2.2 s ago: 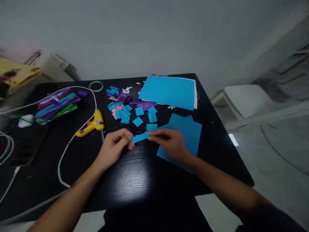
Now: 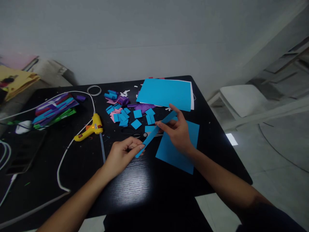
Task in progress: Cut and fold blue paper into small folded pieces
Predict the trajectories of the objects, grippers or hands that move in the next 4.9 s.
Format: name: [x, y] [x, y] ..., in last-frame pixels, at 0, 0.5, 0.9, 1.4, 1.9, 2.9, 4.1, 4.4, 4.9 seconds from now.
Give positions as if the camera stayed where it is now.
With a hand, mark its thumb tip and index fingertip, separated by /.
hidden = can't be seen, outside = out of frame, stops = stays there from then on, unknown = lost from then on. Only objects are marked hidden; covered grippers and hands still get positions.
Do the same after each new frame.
folded blue paper strip: [156, 131] [150, 131] [148, 134] [147, 140] [149, 155] [153, 149] [139, 159] [140, 164] [129, 145]
left hand: [155, 149]/[154, 150] [155, 147]/[155, 144] [156, 148]/[156, 144] [159, 151]/[151, 150] [163, 157]/[153, 149] [151, 179]/[168, 162] [153, 149]/[151, 137] [152, 153]/[153, 140] [143, 149]/[144, 129]
right hand: [169, 125]/[179, 106] [161, 136]/[158, 128] [155, 144]/[154, 137] [153, 147]/[157, 145] [163, 130]/[166, 129] [164, 128]/[167, 120] [154, 147]/[151, 145] [159, 141]/[155, 140] [157, 143]/[155, 144]

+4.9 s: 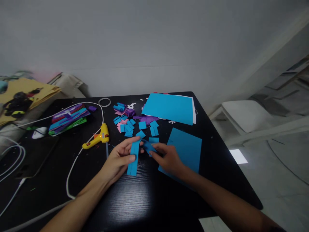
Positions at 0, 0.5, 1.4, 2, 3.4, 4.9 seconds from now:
folded blue paper strip: [134, 155] [144, 153] [143, 154] [142, 153] [143, 153] [145, 161]
left hand: [147, 159]/[150, 140] [154, 153]/[151, 141] [152, 155]/[155, 150] [153, 155]/[153, 152] [153, 155]/[157, 151] [155, 157]/[155, 153]
right hand: [160, 154]/[158, 155] [157, 158]/[160, 157] [160, 156]/[156, 154] [159, 154]/[161, 146] [159, 154]/[160, 149] [157, 157]/[157, 150]

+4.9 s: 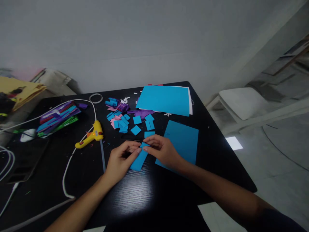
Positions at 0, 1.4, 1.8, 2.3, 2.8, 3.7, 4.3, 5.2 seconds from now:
folded blue paper strip: [141, 157] [150, 161] [151, 161] [150, 160] [150, 158] [150, 157] stops
left hand: [151, 152]/[151, 148] [151, 156]/[152, 154] [151, 156]/[151, 155] [147, 152]/[147, 152] [149, 153]/[149, 151] [149, 154]/[152, 147] [149, 153]/[150, 153] [149, 151]/[150, 148]
right hand: [153, 152]/[153, 145] [154, 155]/[155, 146] [154, 155]/[155, 146] [154, 154]/[156, 145] [153, 155]/[155, 145] [154, 151]/[152, 153] [154, 152]/[153, 152] [153, 152]/[150, 148]

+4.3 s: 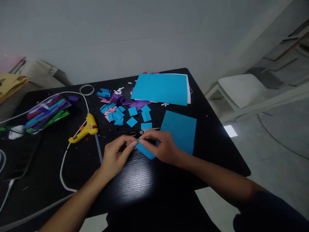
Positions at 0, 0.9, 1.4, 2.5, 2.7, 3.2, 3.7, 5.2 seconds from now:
folded blue paper strip: [146, 150] [145, 148] [145, 147] [130, 136] [130, 135] [129, 136] [131, 137] [133, 137]
left hand: [145, 145]/[147, 145] [146, 143]/[146, 140] [147, 144]/[147, 139] [130, 134]/[131, 135] [128, 133]/[130, 135] [128, 133]/[129, 134] [130, 137]/[133, 137] [129, 135]/[131, 136]
right hand: [151, 144]/[149, 144] [150, 144]/[147, 140] [151, 143]/[149, 140] [152, 141]/[155, 140] [152, 140]/[155, 135] [152, 141]/[155, 138] [152, 139]/[157, 139] [148, 144]/[149, 141]

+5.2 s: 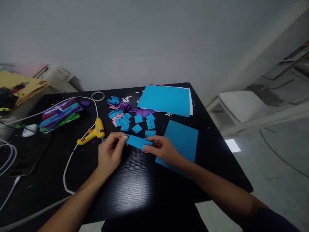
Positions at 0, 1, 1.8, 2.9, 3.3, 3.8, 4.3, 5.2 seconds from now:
folded blue paper strip: [139, 142] [141, 138] [134, 134] [149, 143] [145, 152] [144, 162] [147, 163] [150, 164]
left hand: [136, 140]/[136, 141] [143, 137]/[143, 142] [134, 133]/[135, 137] [151, 152]/[148, 158] [153, 154]/[148, 161] [152, 151]/[151, 156] stops
right hand: [153, 150]/[153, 148] [159, 148]/[156, 145] [164, 138]/[167, 154] [165, 132]/[165, 137] [158, 141]/[159, 145] [155, 151]/[157, 154] stops

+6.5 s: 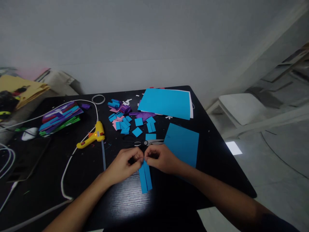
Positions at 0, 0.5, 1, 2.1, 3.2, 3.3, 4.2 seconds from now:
folded blue paper strip: [145, 176] [143, 170] [144, 176] [146, 169] [150, 169] [149, 169] [143, 167]
right hand: [156, 163]/[156, 164] [155, 157]/[157, 158] [158, 163]/[158, 164] [153, 160]/[155, 161] [155, 160]/[156, 161] [156, 158]/[157, 160] [151, 156]/[155, 159]

